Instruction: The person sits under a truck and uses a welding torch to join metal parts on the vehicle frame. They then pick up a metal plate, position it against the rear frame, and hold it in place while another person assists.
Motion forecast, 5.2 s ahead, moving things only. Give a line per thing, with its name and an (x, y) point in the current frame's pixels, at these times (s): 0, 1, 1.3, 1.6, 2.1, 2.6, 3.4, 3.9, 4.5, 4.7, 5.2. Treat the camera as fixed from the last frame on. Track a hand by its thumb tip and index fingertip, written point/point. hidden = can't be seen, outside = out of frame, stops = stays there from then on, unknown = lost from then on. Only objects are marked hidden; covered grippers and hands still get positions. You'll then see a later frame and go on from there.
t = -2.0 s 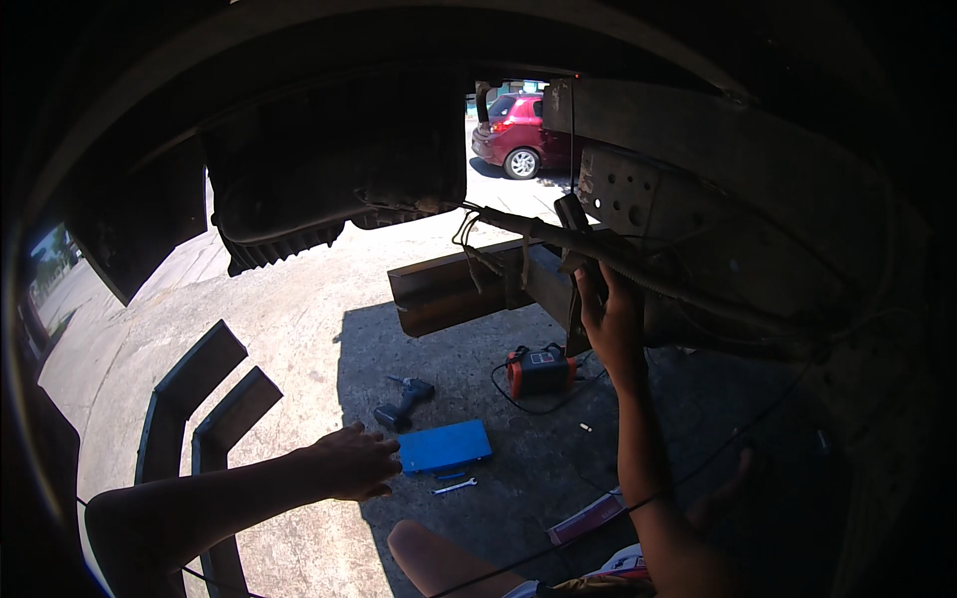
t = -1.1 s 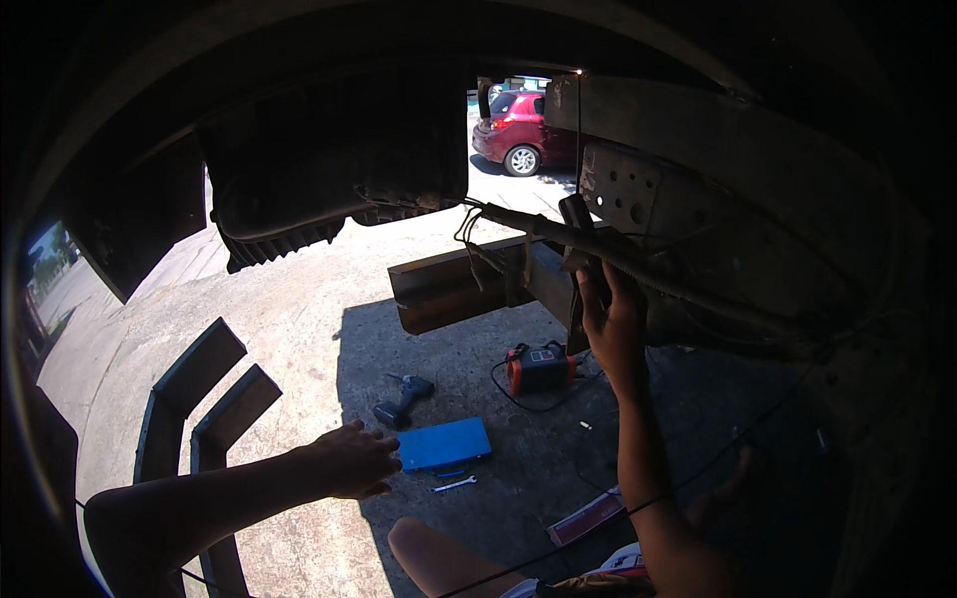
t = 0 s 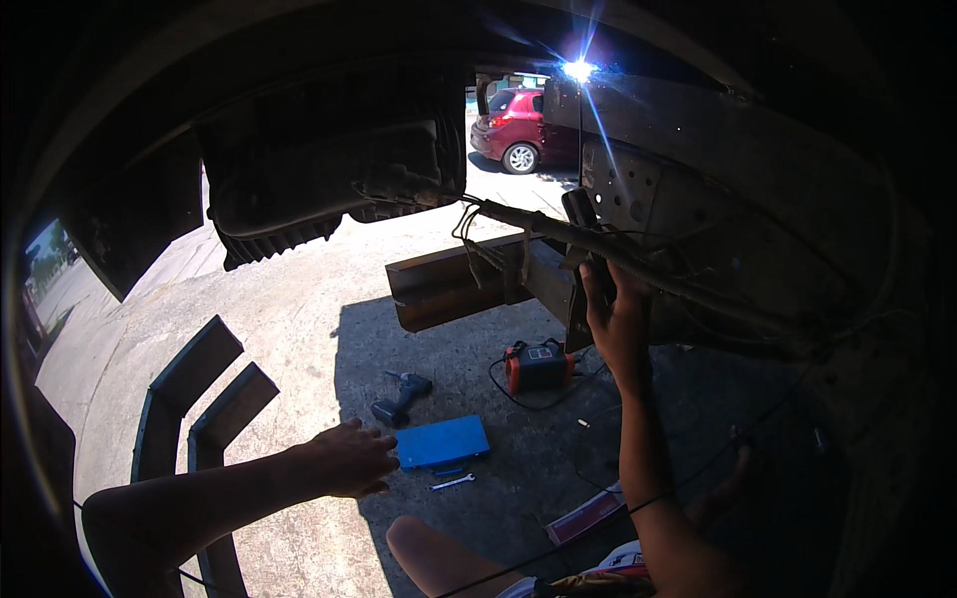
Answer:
black welding electrode holder with rod: (589, 235) (571, 270) (580, 235) (583, 226) (585, 224) (585, 225) (584, 226) (554, 306) (581, 291) stops
left hand: (384, 491)/(388, 465) (384, 494)/(386, 468) (385, 494)/(387, 468) (385, 494)/(386, 468) (385, 492)/(389, 467) (384, 492)/(388, 468) (384, 493)/(387, 468) (397, 479)/(402, 452) (371, 449)/(371, 424) (374, 452)/(373, 428) (513, 392)/(513, 330)
right hand: (586, 268)/(594, 242) (571, 310)/(589, 269) (580, 277)/(588, 250) (582, 263)/(593, 235) (582, 264)/(595, 235) (582, 261)/(594, 239) (580, 264)/(593, 233) (553, 345)/(553, 323) (583, 324)/(589, 291) (585, 334)/(593, 297) (580, 318)/(591, 287)

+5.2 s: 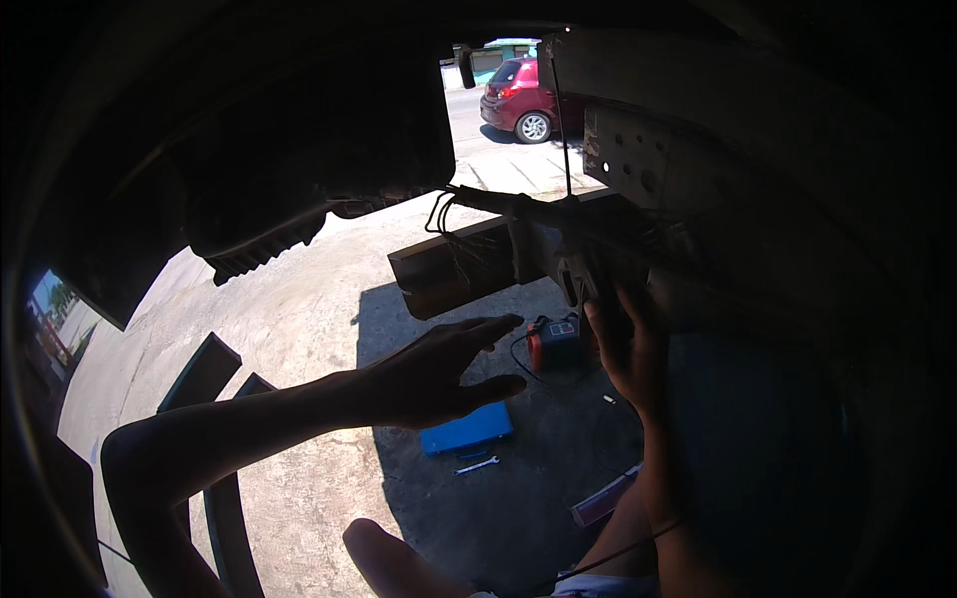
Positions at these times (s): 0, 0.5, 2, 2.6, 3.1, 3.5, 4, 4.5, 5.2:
black welding electrode holder with rod: (594, 277) (599, 221) (621, 192) (610, 195) (618, 191) (622, 188) (623, 187) (622, 186) (608, 198)
left hand: (515, 391)/(517, 321) (492, 422)/(492, 326) (416, 471)/(433, 442) stops
right hand: (589, 305)/(601, 269) (604, 267)/(615, 227) (635, 240)/(644, 195) (625, 249)/(633, 210) (631, 250)/(639, 210) (633, 245)/(646, 201) (635, 242)/(647, 196) (635, 239)/(648, 196) (627, 251)/(636, 206)

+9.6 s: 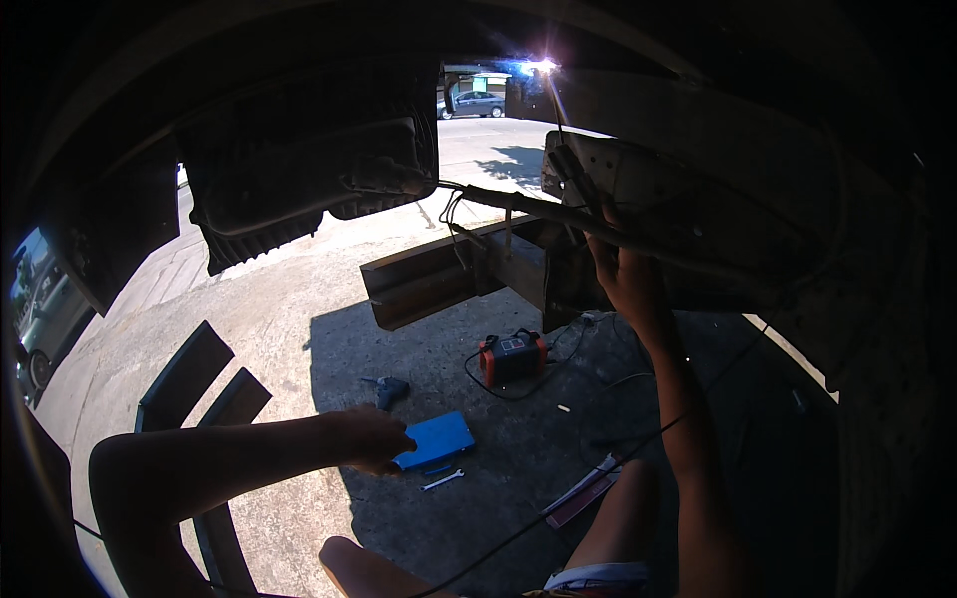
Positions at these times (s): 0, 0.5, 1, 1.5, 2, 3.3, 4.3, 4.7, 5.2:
black welding electrode holder with rod: (580, 187) (578, 186) (577, 185) (536, 251) (555, 189) (558, 181) stops
right hand: (589, 235)/(599, 194) (589, 233)/(600, 191) (590, 232)/(599, 189) (547, 280)/(556, 242) (563, 234)/(570, 204) (568, 225)/(576, 186) stops

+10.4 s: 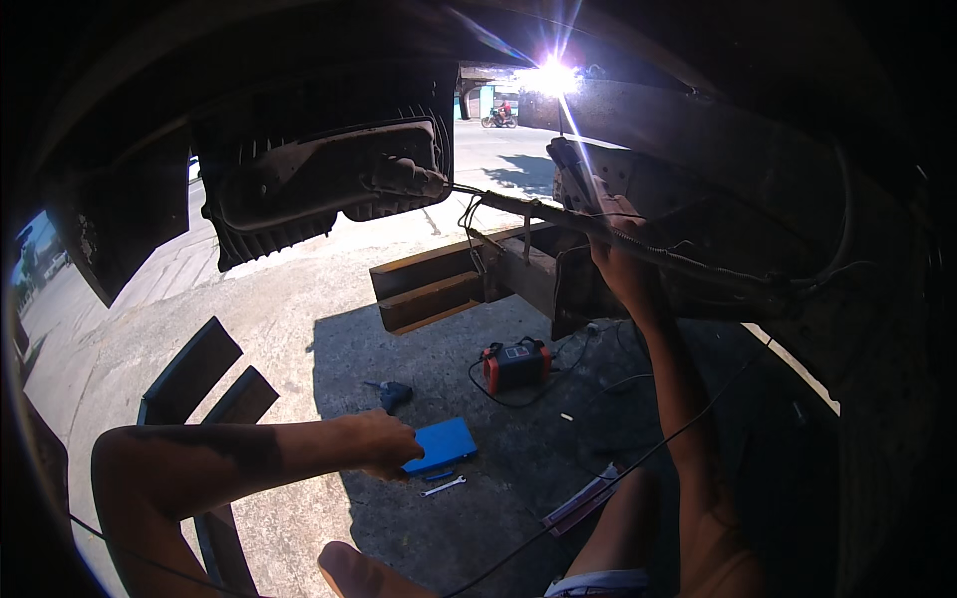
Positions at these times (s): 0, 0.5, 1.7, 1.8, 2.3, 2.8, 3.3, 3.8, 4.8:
black welding electrode holder with rod: (577, 176) (578, 175) (577, 178) (577, 178) (580, 174) (580, 173) (580, 172) (581, 171) (569, 201)
right hand: (584, 219)/(595, 196) (583, 217)/(595, 178) (584, 216)/(596, 179) (583, 215)/(597, 178) (584, 210)/(598, 174) (586, 210)/(596, 173) (585, 212)/(597, 176) (585, 210)/(597, 173) (577, 252)/(588, 215)

